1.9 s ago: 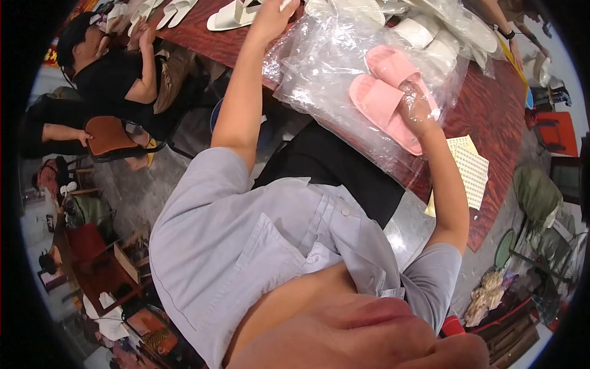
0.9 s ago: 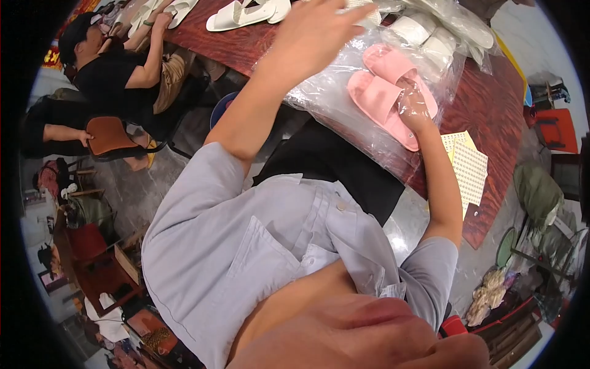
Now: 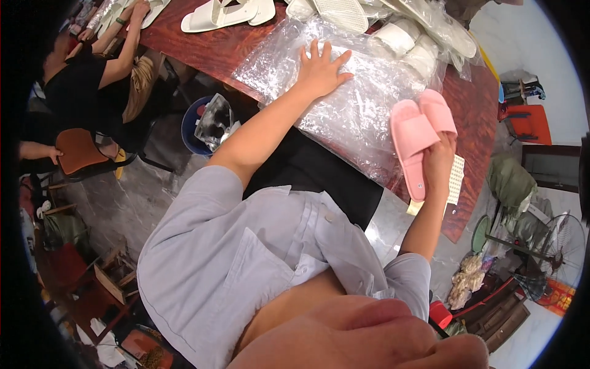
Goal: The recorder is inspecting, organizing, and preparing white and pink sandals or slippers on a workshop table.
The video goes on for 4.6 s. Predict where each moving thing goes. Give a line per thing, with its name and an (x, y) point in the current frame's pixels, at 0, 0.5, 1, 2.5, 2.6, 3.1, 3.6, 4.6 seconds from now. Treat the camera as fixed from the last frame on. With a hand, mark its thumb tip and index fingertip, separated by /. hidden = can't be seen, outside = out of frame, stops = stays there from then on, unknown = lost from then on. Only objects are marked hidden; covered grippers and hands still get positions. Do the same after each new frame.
pink slipper: (412, 143) (244, 168) (279, 57) (355, 110) (339, 101) (348, 97) (347, 109) (340, 84)
pink slipper: (438, 115) (255, 72) (317, 25) (397, 106) (387, 109) (386, 109) (391, 113) (379, 103)
clear plastic bag: (341, 106) (390, 96) (364, 68) (330, 89) stops
left hand: (351, 76)/(350, 52) (333, 55)/(321, 34) (346, 67)/(344, 45) (359, 97)/(380, 78) (355, 88)/(377, 76) (355, 86)/(380, 71) (387, 115)/(410, 92) (369, 91)/(389, 80)
right hand: (430, 143)/(426, 131) (276, 163)/(269, 145) (301, 45)/(302, 45) (384, 125)/(391, 107) (383, 126)/(389, 107) (385, 131)/(382, 119) (372, 135)/(376, 127) (353, 134)/(358, 128)

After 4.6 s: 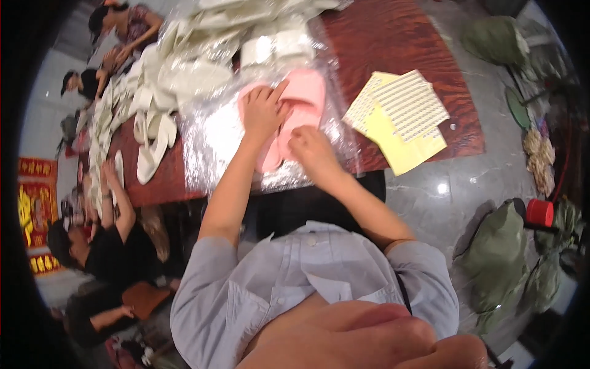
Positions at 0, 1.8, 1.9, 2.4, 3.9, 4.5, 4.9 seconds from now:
pink slipper: (258, 125) (243, 112) (240, 116) (243, 115) (252, 123) (253, 124) (261, 124)
pink slipper: (301, 106) (270, 132) (268, 135) (270, 131) (282, 108) (282, 108) (286, 111)
green woven sack of slippers: hidden (437, 42) (437, 42) (435, 53) (461, 150) (449, 178) (443, 184)
left hand: (286, 105)/(288, 83) (259, 131)/(257, 104) (260, 133)/(254, 107) (261, 132)/(258, 103) (268, 105)/(273, 80) (266, 103)/(272, 80) (270, 105)/(276, 82)
right hand: (296, 153)/(294, 146) (411, 52)/(416, 33) (408, 54)/(411, 37) (410, 68)/(410, 65) (439, 205)/(443, 201) (422, 250)/(421, 246) (416, 239)/(417, 235)

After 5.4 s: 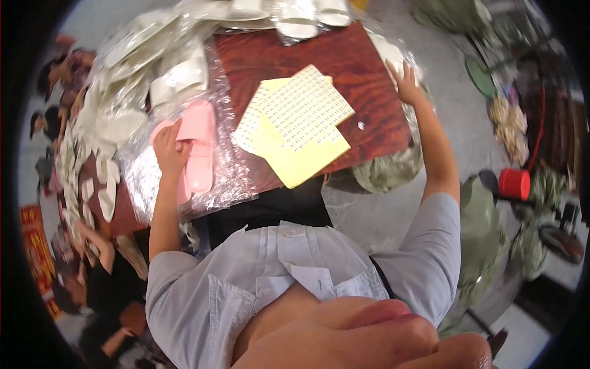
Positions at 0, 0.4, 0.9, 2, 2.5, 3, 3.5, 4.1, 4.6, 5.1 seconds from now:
pink slipper: (171, 155) (176, 164) (181, 159) (185, 156) (154, 188) (128, 221) (94, 218) (93, 203) stops
pink slipper: (198, 143) (206, 147) (212, 142) (214, 139) (166, 165) (124, 198) (94, 210) (97, 199) stops
pair of white slippers: (396, 60) (400, 59) (430, 42) (194, 82) stops
clear plastic bag: hidden (405, 63) (439, 50) (195, 86) stops
left hand: (186, 141)/(180, 120) (190, 146)/(183, 124) (198, 139)/(191, 119) (203, 125)/(195, 107) (146, 142)/(145, 131) (108, 200)/(102, 193) (94, 177)/(90, 173) (203, 166)/(192, 143) (198, 176)/(191, 153) (188, 178)/(182, 154)
right hand: (392, 93)/(387, 65) (392, 73)/(393, 59) (463, 37)/(463, 36) (225, 121)/(220, 109) (237, 155)/(233, 140) (247, 152)/(244, 135) (246, 154)/(242, 136) (233, 160)/(231, 145) (332, 139)/(335, 127) (392, 107)/(423, 111)

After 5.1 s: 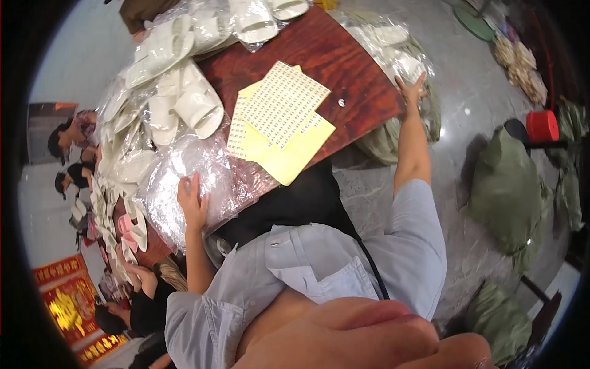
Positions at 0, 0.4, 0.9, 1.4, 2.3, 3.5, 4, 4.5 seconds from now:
pair of white slippers: (407, 67) (400, 62) (438, 18) (133, 259) (145, 244) (163, 223) (173, 208) (164, 224)
clear plastic bag: (410, 70) (406, 64) (457, 9) (180, 185) (204, 182) (198, 181) (200, 177) (188, 206)
left hand: (206, 195)/(195, 176) (209, 197)/(198, 177) (218, 187)/(205, 170) (229, 173)/(209, 158) (200, 193)/(191, 182) (137, 159)/(136, 160) (154, 172)/(153, 173) (206, 178)/(187, 164)
right hand: (393, 78)/(426, 74) (391, 73)/(404, 68) (456, 32)/(468, 20) (172, 131)/(162, 153) (237, 163)/(219, 154) (221, 168)/(212, 171) (235, 152)/(228, 154) (228, 155)/(224, 154)

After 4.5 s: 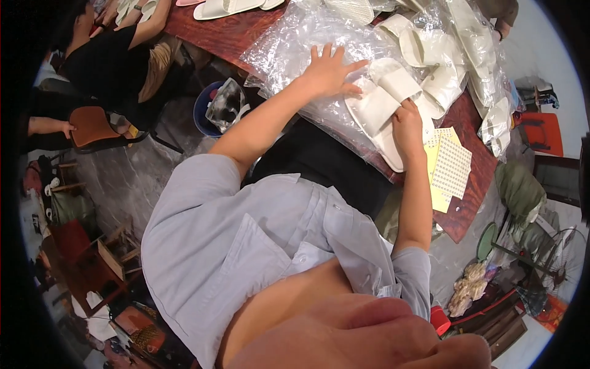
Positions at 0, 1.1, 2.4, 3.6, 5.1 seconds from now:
pair of white slippers: (387, 103) (365, 65) (368, 80) (373, 85) (252, 12)
clear plastic bag: (318, 74) (325, 77) (331, 82) stops
left hand: (360, 92)/(367, 64) (360, 86)/(359, 61) (378, 68)/(391, 47) (382, 76)/(391, 49) outside
right hand: (394, 118)/(391, 111) (372, 68)/(370, 65) (391, 116)/(395, 113) (347, 120)/(354, 110) (375, 125)/(377, 109)

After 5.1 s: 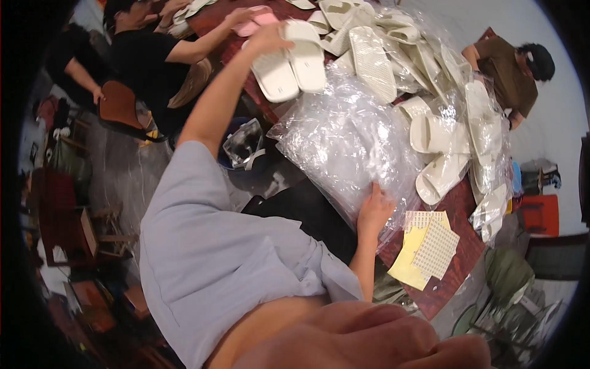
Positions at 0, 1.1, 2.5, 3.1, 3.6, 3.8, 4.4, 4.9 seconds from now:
pair of white slippers: (441, 152) (441, 152) (387, 137) (357, 120) (348, 131) stops
pair of white slippers: (289, 63) (261, 44) stops
clear plastic bag: (444, 161) (444, 161) (392, 147) (372, 131) (357, 135) (357, 137) (345, 126) (342, 122)
left hand: (293, 47)/(287, 27) (377, 172)/(398, 154) (388, 182)/(405, 155) (390, 191)/(388, 168) (353, 244)/(389, 247) (352, 212)/(381, 198) (331, 92)/(329, 80) (333, 86)/(336, 73)
right hand: (373, 196)/(378, 183) (368, 202)/(370, 187) (421, 123)/(423, 138) (412, 150)/(412, 145) (388, 162)/(397, 145) (380, 166)/(388, 151) (386, 164)/(388, 144) (380, 167)/(379, 147)

